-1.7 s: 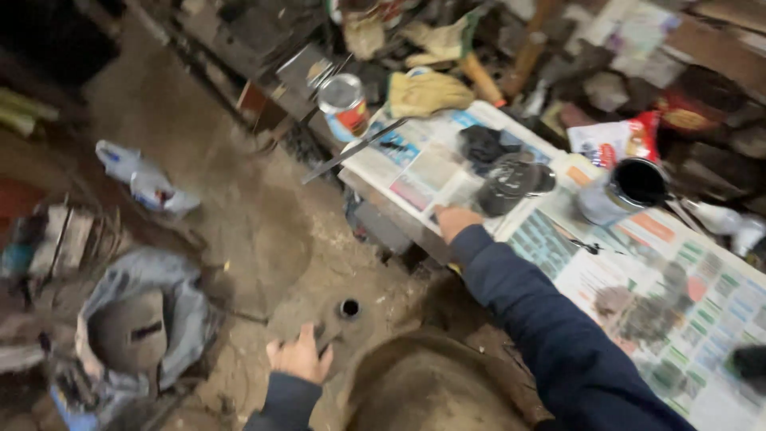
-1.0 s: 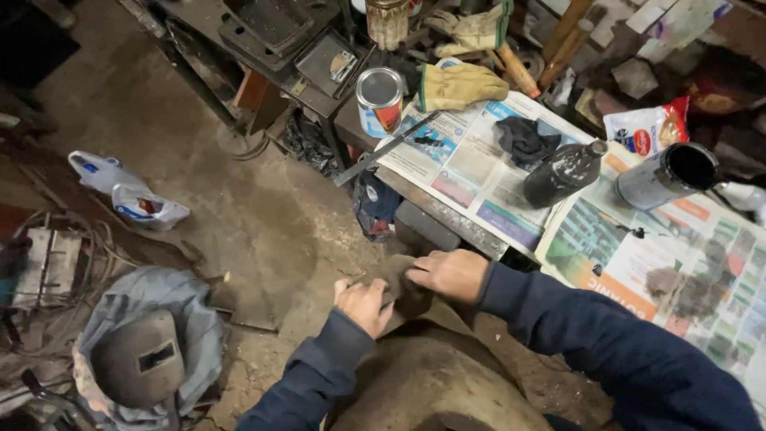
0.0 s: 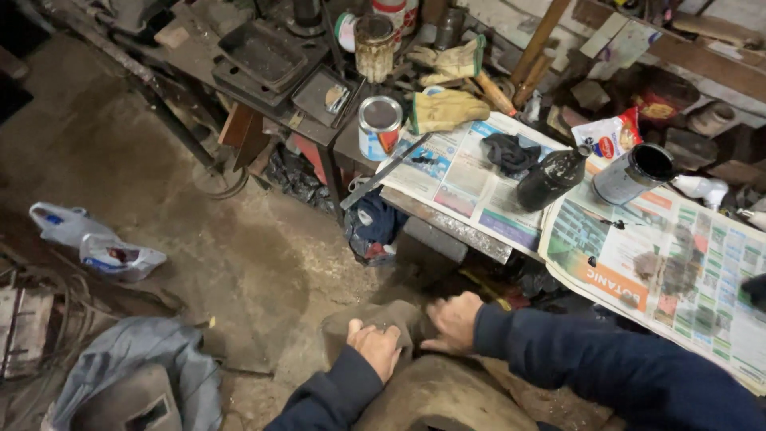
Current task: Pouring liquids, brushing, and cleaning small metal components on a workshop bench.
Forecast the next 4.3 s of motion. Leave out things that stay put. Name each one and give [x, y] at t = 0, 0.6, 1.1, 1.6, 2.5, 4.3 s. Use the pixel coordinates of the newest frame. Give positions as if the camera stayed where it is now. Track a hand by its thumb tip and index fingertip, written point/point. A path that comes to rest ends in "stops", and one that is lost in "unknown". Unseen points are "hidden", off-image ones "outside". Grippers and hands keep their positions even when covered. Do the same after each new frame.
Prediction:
flat metal plate with pipe socket: [381, 326] [377, 328] [361, 324] [300, 307] [125, 181] [313, 315]
left hand: [398, 350]/[392, 341] [394, 351]/[388, 343] [374, 352]/[370, 337] [324, 329]/[312, 323] [133, 200]/[111, 186] [303, 328]/[320, 320]
right hand: [426, 349]/[443, 313] [430, 348]/[427, 314] [396, 336]/[423, 320] [342, 304]/[328, 286] [144, 171]/[131, 153] [296, 368]/[306, 372]

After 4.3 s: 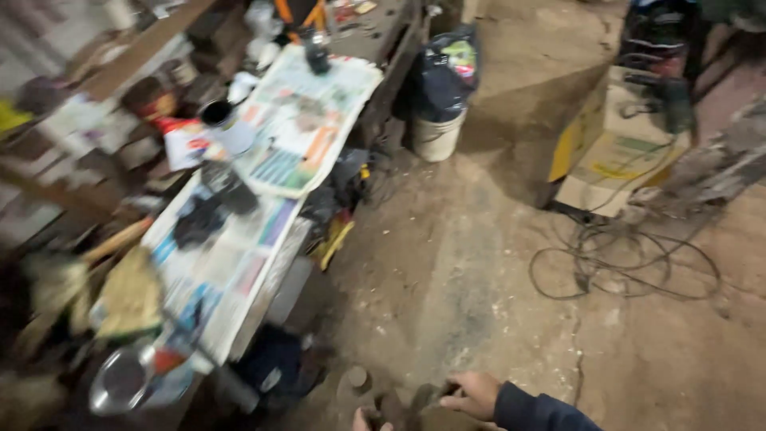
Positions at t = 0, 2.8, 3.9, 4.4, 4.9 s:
flat metal plate with pipe socket: [389, 401] [452, 90] hidden hidden hidden
right hand: [443, 402]/[445, 391] [455, 87]/[455, 89] [474, 21]/[473, 20] [459, 57]/[440, 60] [376, 64]/[356, 49]

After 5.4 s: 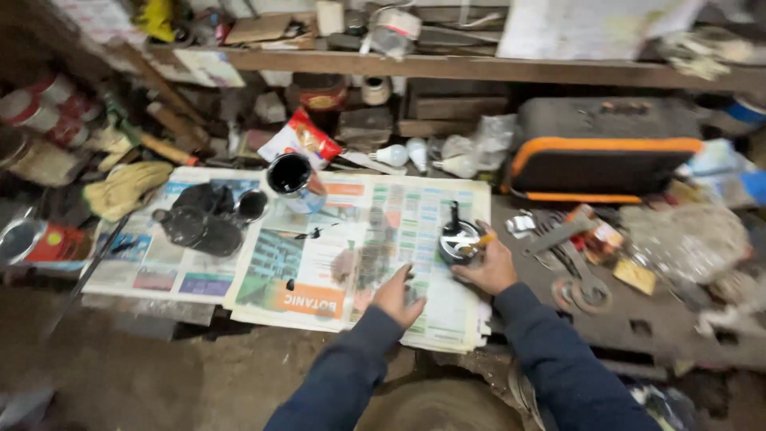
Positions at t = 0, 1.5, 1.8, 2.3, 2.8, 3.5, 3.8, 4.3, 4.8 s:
paint-stained cup with brushes: [460, 243] [445, 243] [446, 243] [444, 242] [443, 237] [444, 232] [448, 232] [447, 233] [435, 226]
thin black stick: hidden hidden [259, 161] [242, 154] [236, 161] [379, 184] [425, 205] hidden hidden
left hand: [424, 299]/[409, 263] [297, 173]/[294, 166] [267, 160]/[264, 155] [251, 149]/[247, 144] [249, 159]/[244, 152] [350, 181]/[351, 169] [424, 209]/[426, 198] [389, 231]/[401, 209] [235, 190]/[234, 158]
right hand: [452, 269]/[482, 222] [432, 268]/[471, 236] [434, 272]/[469, 238] [432, 269]/[470, 236] [428, 266]/[465, 232] [423, 262]/[457, 226] [426, 262]/[460, 226] [428, 265]/[460, 228] [451, 288]/[499, 271]

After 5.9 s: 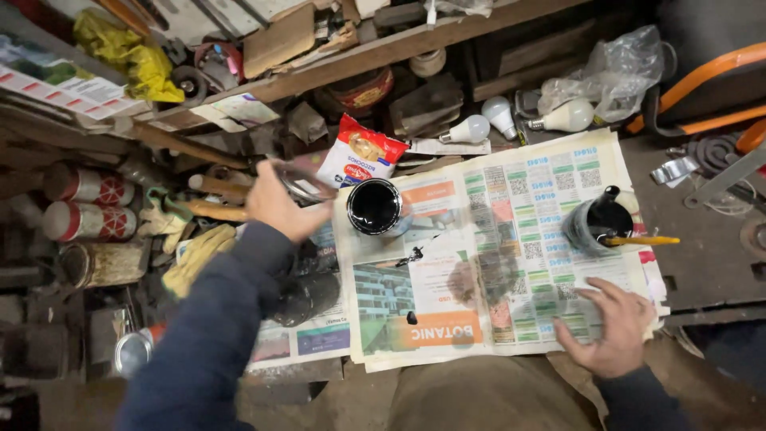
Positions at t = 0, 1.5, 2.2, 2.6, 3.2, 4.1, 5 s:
can of black paint: [378, 210] [378, 210] [378, 210] [378, 210] [378, 210] [408, 320] outside
round paint can lid: [303, 182] [358, 216] [326, 238] [376, 224] [391, 206] [409, 311] outside
paint-stained cup with brushes: [597, 226] [597, 226] [597, 226] [597, 226] [597, 226] [600, 232] [388, 399]
thin black stick: hidden hidden hidden hidden hidden [648, 242] [441, 371]
left hand: [328, 209]/[283, 174] [369, 284]/[346, 253] [345, 357]/[354, 325] [340, 372]/[355, 331] [412, 268]/[367, 238] [439, 328]/[368, 296] outside
right hand: [560, 322]/[585, 293] [351, 216]/[350, 154] [270, 217]/[234, 130] [324, 233]/[297, 171] [492, 286]/[490, 265] [581, 240]/[624, 217] [405, 405]/[395, 348]

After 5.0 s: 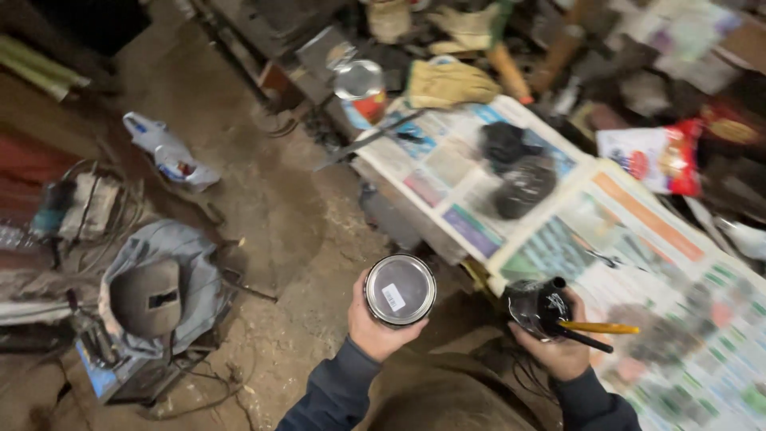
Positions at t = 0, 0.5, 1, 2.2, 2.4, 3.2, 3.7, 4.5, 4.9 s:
can of black paint: [399, 295] [190, 254] [88, 115] outside outside outside stops
round paint can lid: [400, 290] [192, 249] [77, 102] outside outside outside stops
paint-stained cup with brushes: [537, 310] [291, 222] [168, 94] outside outside outside outside outside outside
thin black stick: [585, 340] [348, 221] [223, 94] outside outside outside outside hidden hidden
left hand: [422, 321]/[374, 267] [213, 272]/[162, 237] [93, 119]/[69, 97] outside outside outside outside outside outside
right hand: [514, 328]/[556, 289] [303, 248]/[321, 204] [195, 127]/[200, 87] outside outside outside outside outside outside

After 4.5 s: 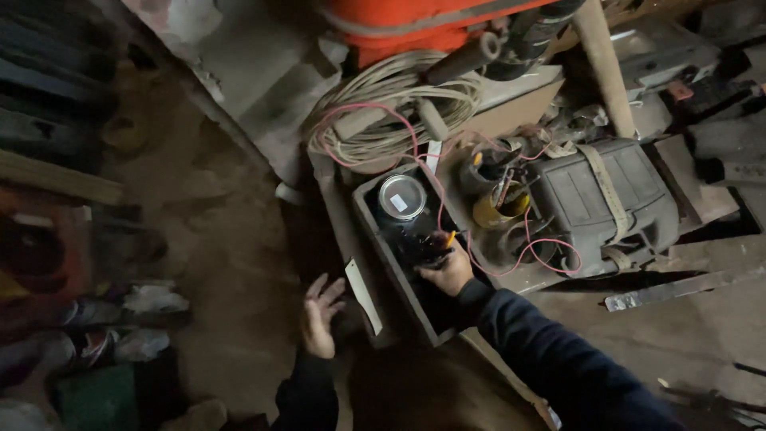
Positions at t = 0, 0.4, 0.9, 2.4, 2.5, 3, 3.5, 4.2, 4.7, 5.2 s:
left hand: [313, 299]/[317, 275] [275, 306]/[325, 273] [377, 301]/[420, 281] outside outside outside outside outside outside outside
right hand: [418, 270]/[429, 238] [416, 264]/[425, 241] [453, 325]/[453, 300] outside outside outside outside outside outside outside

